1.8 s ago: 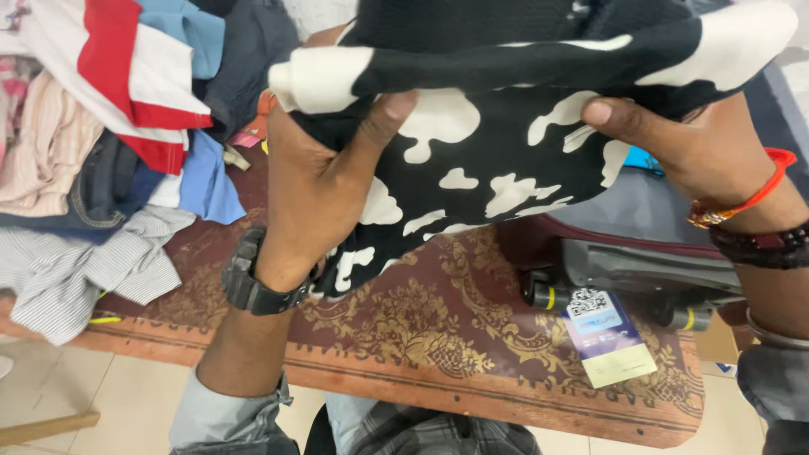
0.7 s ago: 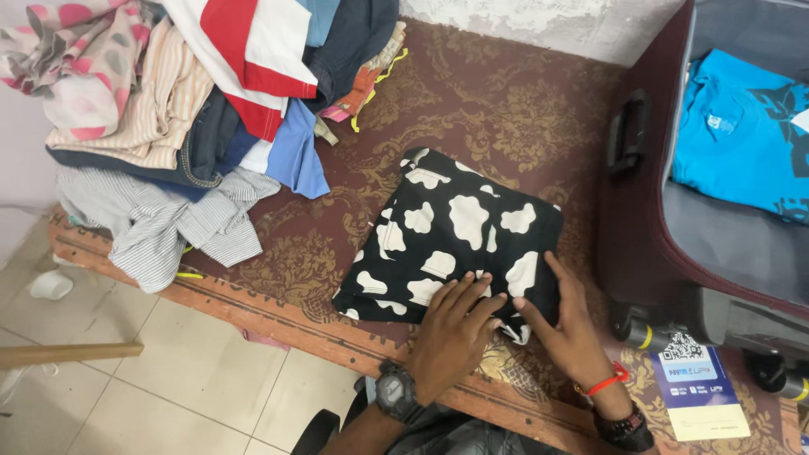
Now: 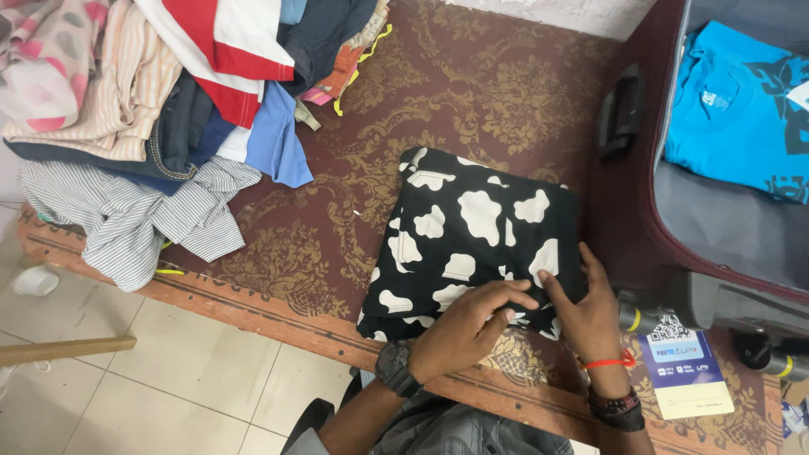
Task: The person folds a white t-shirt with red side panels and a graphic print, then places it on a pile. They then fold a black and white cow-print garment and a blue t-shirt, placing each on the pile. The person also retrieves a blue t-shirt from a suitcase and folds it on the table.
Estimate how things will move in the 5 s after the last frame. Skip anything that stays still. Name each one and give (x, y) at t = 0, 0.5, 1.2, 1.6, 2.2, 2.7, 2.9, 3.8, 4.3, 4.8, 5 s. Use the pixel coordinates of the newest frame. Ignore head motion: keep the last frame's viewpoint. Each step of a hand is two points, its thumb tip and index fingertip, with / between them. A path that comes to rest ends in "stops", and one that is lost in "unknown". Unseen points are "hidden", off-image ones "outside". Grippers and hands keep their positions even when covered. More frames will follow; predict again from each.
black and white cow-print pants: (474, 240) (478, 245) (473, 243) (476, 251) (478, 252) (412, 242) (405, 244) (453, 225) (493, 234) stops
left hand: (508, 317)/(528, 306) (505, 322)/(485, 254) (437, 269)/(436, 244) (430, 257)/(436, 239) (437, 257)/(432, 233) (292, 245)/(289, 218) (272, 251)/(266, 228) (362, 85)/(375, 61) (472, 76)/(495, 64) (492, 84)/(500, 53) (492, 99)/(491, 42)
right hand: (544, 275)/(583, 244) (561, 273)/(554, 239) (498, 286)/(473, 266) (464, 305)/(467, 252) (464, 314)/(500, 245) (446, 331)/(452, 271) (451, 332)/(451, 273) (459, 357)/(447, 305) (451, 359)/(440, 309) (447, 353)/(438, 298) (445, 353)/(438, 298)

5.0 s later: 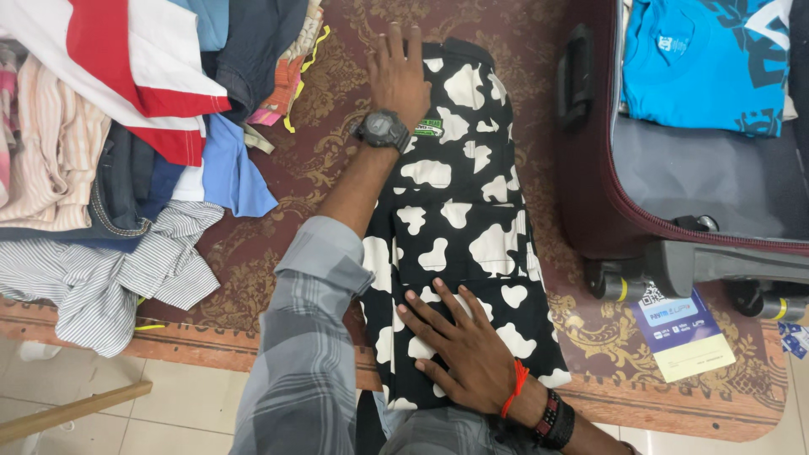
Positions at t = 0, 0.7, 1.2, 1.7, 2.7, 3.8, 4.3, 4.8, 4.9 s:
black and white cow-print pants: (458, 227) (452, 223) (445, 228) (435, 229) (440, 221) (439, 223) (442, 226) (449, 215) (445, 205)
left hand: (432, 85)/(416, 28) (500, 169)/(474, 113) (488, 184)/(467, 140) (433, 300)/(411, 250) (429, 293)/(405, 245) (428, 292)/(404, 247) (430, 292)/(407, 243) (426, 268)/(414, 224) (424, 254)/(413, 210)
right hand: (419, 361)/(402, 307) (415, 361)/(400, 307) (411, 362)/(397, 306) (440, 366)/(419, 324) (413, 125)/(411, 121) (408, 117)/(415, 116) (416, 176)/(420, 126) (421, 162)/(435, 108) (420, 151)/(434, 98)

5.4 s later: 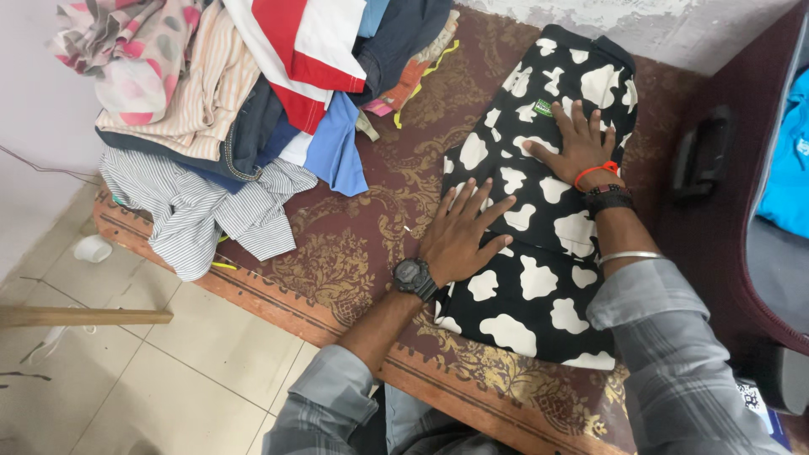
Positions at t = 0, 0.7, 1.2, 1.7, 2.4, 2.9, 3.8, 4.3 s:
left hand: (511, 239)/(511, 196) (508, 231)/(510, 198) (495, 218)/(499, 200) (493, 215)/(494, 197) (505, 227)/(504, 187) (505, 218)/(508, 178) (501, 223)/(505, 184) (499, 201)/(494, 192)
right hand: (524, 149)/(554, 106) (525, 219)/(549, 162) (534, 260)/(531, 220) (543, 247)/(529, 215) (545, 245)/(532, 210) (549, 240)/(535, 204) (540, 240)/(536, 206) (551, 221)/(543, 202)

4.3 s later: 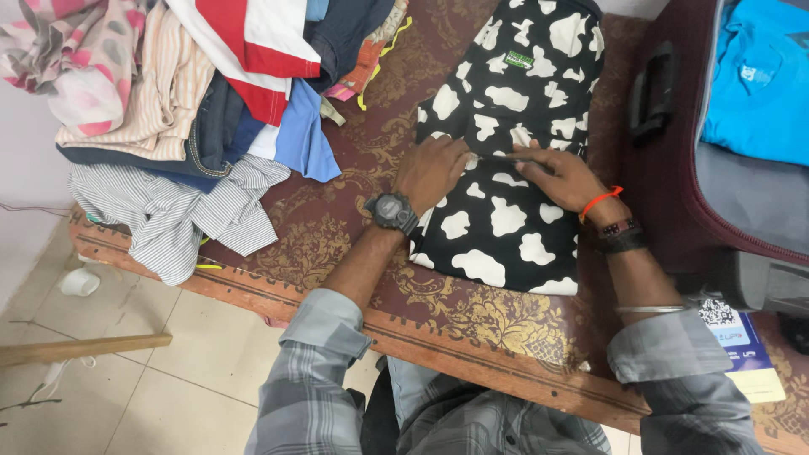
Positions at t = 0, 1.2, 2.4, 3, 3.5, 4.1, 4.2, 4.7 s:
black and white cow-print pants: (506, 145) (509, 143) (511, 165) (498, 192) (483, 248) (452, 249) (447, 245) (423, 206)
left hand: (468, 158)/(463, 151) (482, 160)/(477, 155) (455, 202)/(450, 180) (400, 307)/(402, 291) (348, 421)/(348, 381) (254, 365)/(253, 349) (253, 359)/(252, 342) (211, 360)/(212, 349)
right hand: (520, 170)/(511, 155) (507, 191)/(516, 151) (520, 224)/(505, 203) (428, 355)/(408, 324) (471, 366)/(449, 344) (439, 224)/(419, 195) (421, 216)/(405, 185) (422, 142)/(423, 113)

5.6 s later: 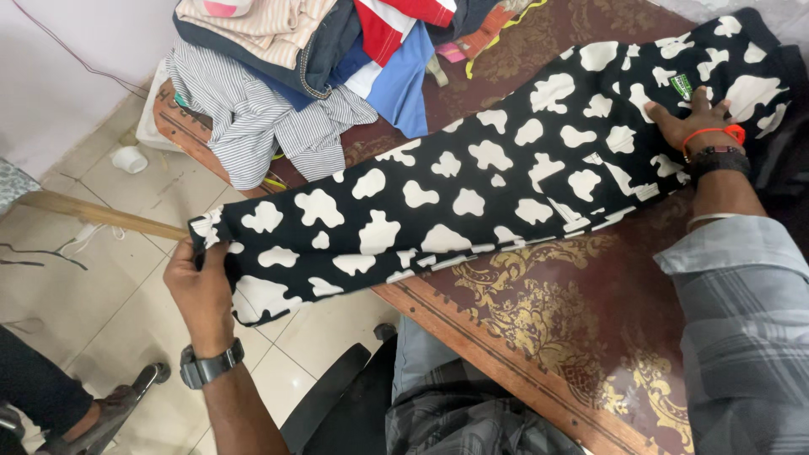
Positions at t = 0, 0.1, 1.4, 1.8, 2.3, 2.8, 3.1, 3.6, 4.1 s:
black and white cow-print pants: (499, 174) (493, 171) (523, 166) (534, 169) (532, 175) (537, 184) (532, 180) (535, 182) (540, 193)
left hand: (222, 237)/(222, 230) (219, 229)/(219, 223) (374, 234)/(340, 191) (423, 260)/(387, 205) (434, 289)/(387, 231) (434, 290)/(391, 230) (433, 290)/(390, 231) (434, 295)/(389, 235) (425, 309)/(378, 254)
right hand: (645, 110)/(703, 89) (644, 109)/(704, 91) (644, 105)/(709, 90) (649, 107)/(714, 90) (649, 108)/(713, 90) (641, 107)/(722, 66) (636, 112)/(692, 90) (646, 121)/(697, 97) (637, 135)/(691, 112)

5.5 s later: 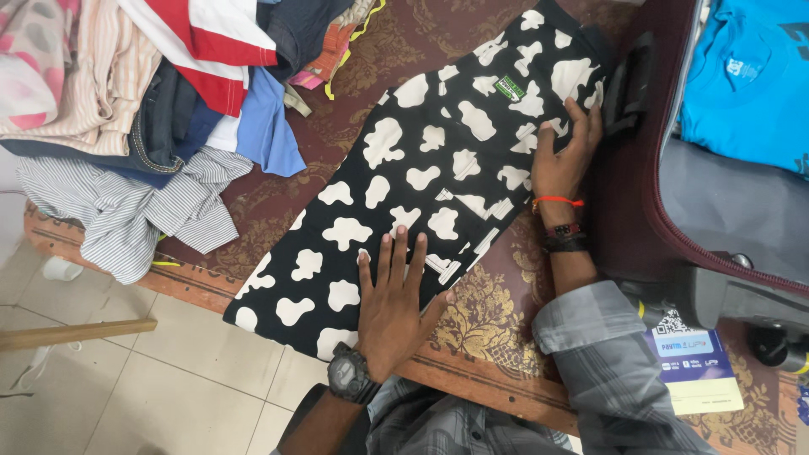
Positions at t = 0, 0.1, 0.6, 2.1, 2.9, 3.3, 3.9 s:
black and white cow-print pants: (423, 190) (423, 190) (406, 198) (405, 195) (416, 186) stops
left hand: (451, 294)/(419, 236) (443, 299)/(412, 243) (417, 330)/(379, 273) (502, 202)/(484, 149) (523, 211)/(515, 163) (522, 211)/(510, 169) (485, 151)/(479, 150)
right hand: (546, 126)/(570, 100) (541, 129)/(564, 102) (518, 140)/(538, 110) (560, 120)/(589, 100) (559, 120)/(589, 106) (579, 116)/(582, 107) (580, 111)/(590, 105)

